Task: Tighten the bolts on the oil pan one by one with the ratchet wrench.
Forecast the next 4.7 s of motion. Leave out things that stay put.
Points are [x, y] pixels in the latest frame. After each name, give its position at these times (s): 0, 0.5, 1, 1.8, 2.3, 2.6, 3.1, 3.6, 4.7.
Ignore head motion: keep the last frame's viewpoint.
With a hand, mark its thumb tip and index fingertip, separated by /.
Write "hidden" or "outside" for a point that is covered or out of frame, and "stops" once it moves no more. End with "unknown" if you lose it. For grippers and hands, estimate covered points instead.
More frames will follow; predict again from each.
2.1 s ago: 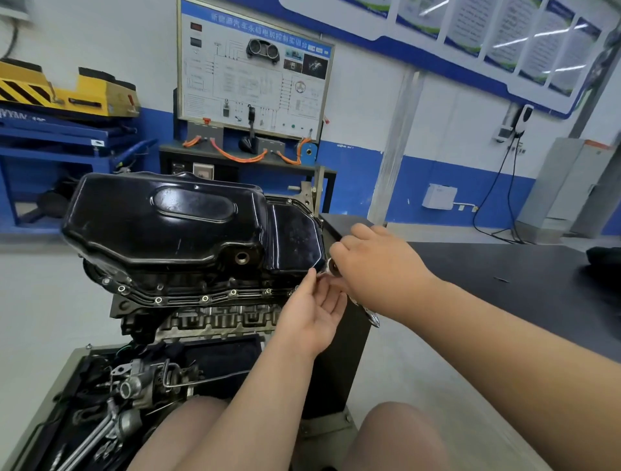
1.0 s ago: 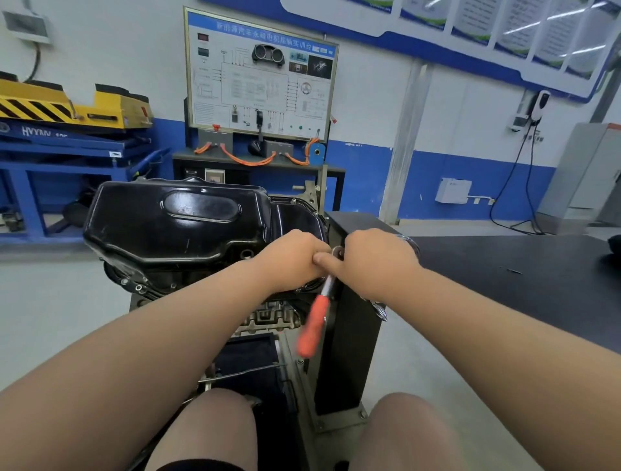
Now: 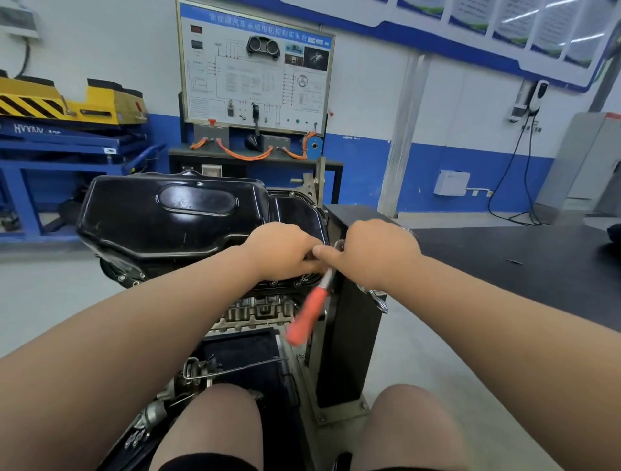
red-handled ratchet wrench: [318, 293] [369, 279] [337, 246] [334, 253] [335, 249] [338, 298] [345, 298] [324, 250] [336, 247]
right hand: [313, 244]/[355, 259] [323, 248]/[352, 244] [327, 252]/[344, 239] [341, 251]/[318, 214] [332, 249]/[317, 212] [315, 244]/[332, 217] [306, 249]/[317, 219] [309, 254]/[306, 219] [318, 252]/[345, 250]

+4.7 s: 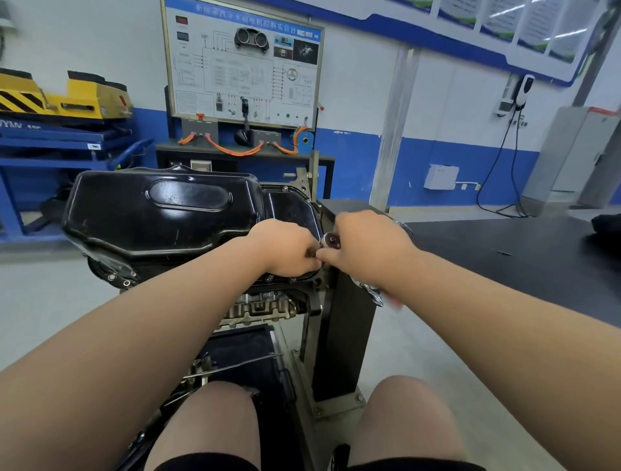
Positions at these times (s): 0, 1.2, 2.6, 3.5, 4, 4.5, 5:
red-handled ratchet wrench: [332, 241] [325, 260] [325, 244] [314, 276] [323, 294] stops
left hand: [320, 253]/[299, 259] [317, 262]/[307, 261] [324, 259]/[317, 264] [294, 280]/[295, 272] [292, 277]/[308, 274] [292, 283]/[306, 280] [289, 278]/[304, 276]
right hand: [315, 246]/[342, 244] [328, 241]/[320, 227] [313, 250]/[338, 237] [318, 270]/[318, 268] [316, 298]/[309, 285] [307, 298]/[308, 291] [312, 298]/[302, 289]

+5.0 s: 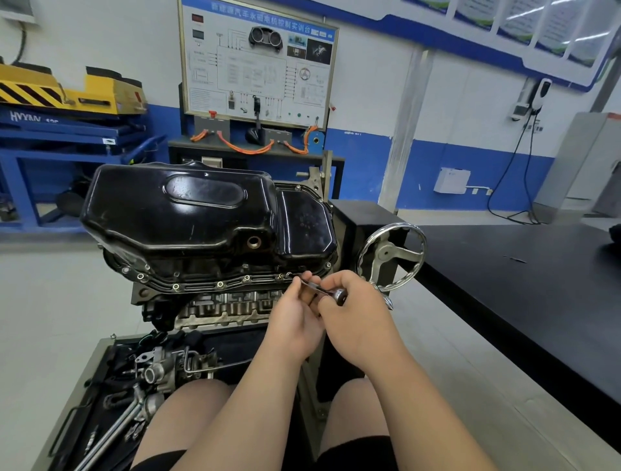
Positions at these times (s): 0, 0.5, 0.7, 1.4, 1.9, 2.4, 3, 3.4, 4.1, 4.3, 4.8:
red-handled ratchet wrench: [336, 294] [337, 289] [336, 287] [323, 260] [314, 244] [342, 220] [356, 287] [332, 190] [300, 300] [314, 254] [314, 248]
left hand: [300, 276]/[315, 276] [300, 278]/[314, 277] [301, 277]/[315, 276] [297, 259]/[310, 262] [294, 249]/[311, 249] [299, 249]/[314, 256] [302, 246]/[321, 249] [297, 245]/[313, 255] [307, 250]/[325, 245] [299, 246]/[313, 256] [297, 246]/[310, 259]
right hand: [324, 297]/[315, 288] [325, 292]/[317, 284] [324, 290]/[315, 283] [321, 253]/[321, 242] [307, 242]/[316, 232] [315, 245]/[318, 237] [302, 254]/[336, 257] [317, 238]/[306, 227] [288, 249]/[340, 265] [310, 245]/[311, 235] [307, 244]/[305, 228]

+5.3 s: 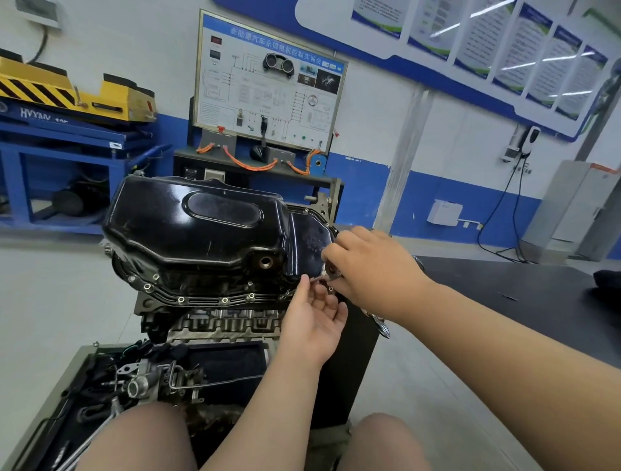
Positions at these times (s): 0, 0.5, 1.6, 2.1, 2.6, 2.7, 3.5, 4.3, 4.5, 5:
red-handled ratchet wrench: [331, 270] [337, 267] [319, 261] [276, 248] [250, 241] [284, 218] [262, 220] [301, 307] [275, 210] [254, 262]
left hand: [310, 275]/[324, 281] [312, 273]/[328, 280] [330, 257]/[320, 267] [330, 277]/[311, 259] [312, 254]/[314, 244] [306, 255]/[325, 250] [319, 251]/[323, 243] [325, 260]/[302, 265] [297, 265]/[316, 254] [313, 270]/[315, 266]
right hand: [327, 276]/[325, 258] [329, 276]/[327, 257] [327, 249]/[312, 278] [293, 280]/[292, 287] [285, 266]/[286, 283] [282, 266]/[288, 285] [293, 265]/[287, 272] [291, 268]/[290, 278] [280, 273]/[287, 262] [294, 279]/[291, 283]

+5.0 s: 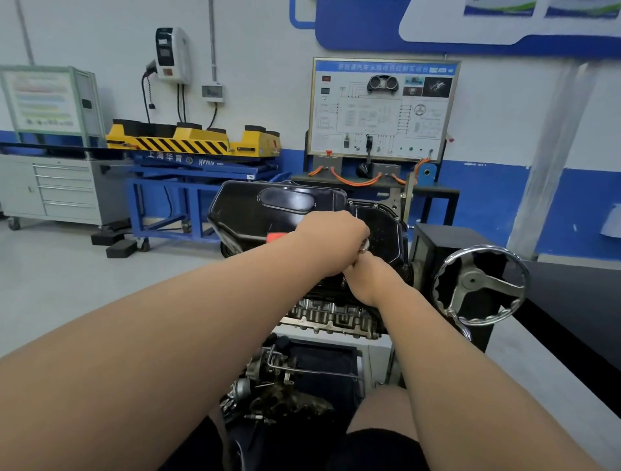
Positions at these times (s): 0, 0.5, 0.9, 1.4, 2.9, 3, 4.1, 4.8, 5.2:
red-handled ratchet wrench: [306, 241] [309, 229] [305, 231] [346, 282] [340, 197] [338, 195] [355, 196] [364, 200] [321, 274]
left hand: [349, 245]/[355, 243] [354, 244]/[355, 245] [349, 247]/[358, 248] [371, 241]/[348, 242] [342, 238]/[352, 240] [346, 237]/[357, 238] [349, 234]/[363, 232] [354, 233]/[371, 230] [366, 240]/[349, 236]
right hand: [346, 261]/[347, 268] [354, 262]/[354, 271] [354, 265]/[348, 275] [358, 259]/[346, 263] [338, 261]/[345, 265] [342, 260]/[347, 264] [338, 256]/[347, 261] [336, 257]/[339, 257] [341, 256]/[343, 271]

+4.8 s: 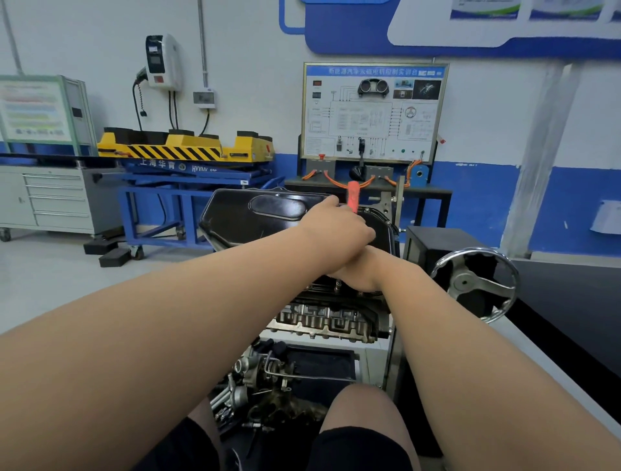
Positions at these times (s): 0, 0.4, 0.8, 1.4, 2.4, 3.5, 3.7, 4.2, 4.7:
red-handled ratchet wrench: [353, 206] [313, 281] [354, 246] [349, 243] [299, 208] [346, 260] [309, 289] [349, 261] [326, 299]
left hand: [344, 239]/[361, 236] [356, 246]/[339, 243] [349, 244]/[334, 242] [347, 245]/[328, 243] [325, 238]/[339, 237] [345, 245]/[340, 241] [343, 246]/[320, 244] [345, 248]/[337, 252] [351, 255]/[335, 256]
right hand: [328, 263]/[331, 262] [332, 262]/[335, 277] [337, 263]/[339, 275] [336, 260]/[345, 270] [327, 263]/[337, 267] [335, 262]/[341, 271] [334, 264]/[337, 271] [337, 268]/[341, 272] [343, 269]/[344, 276]

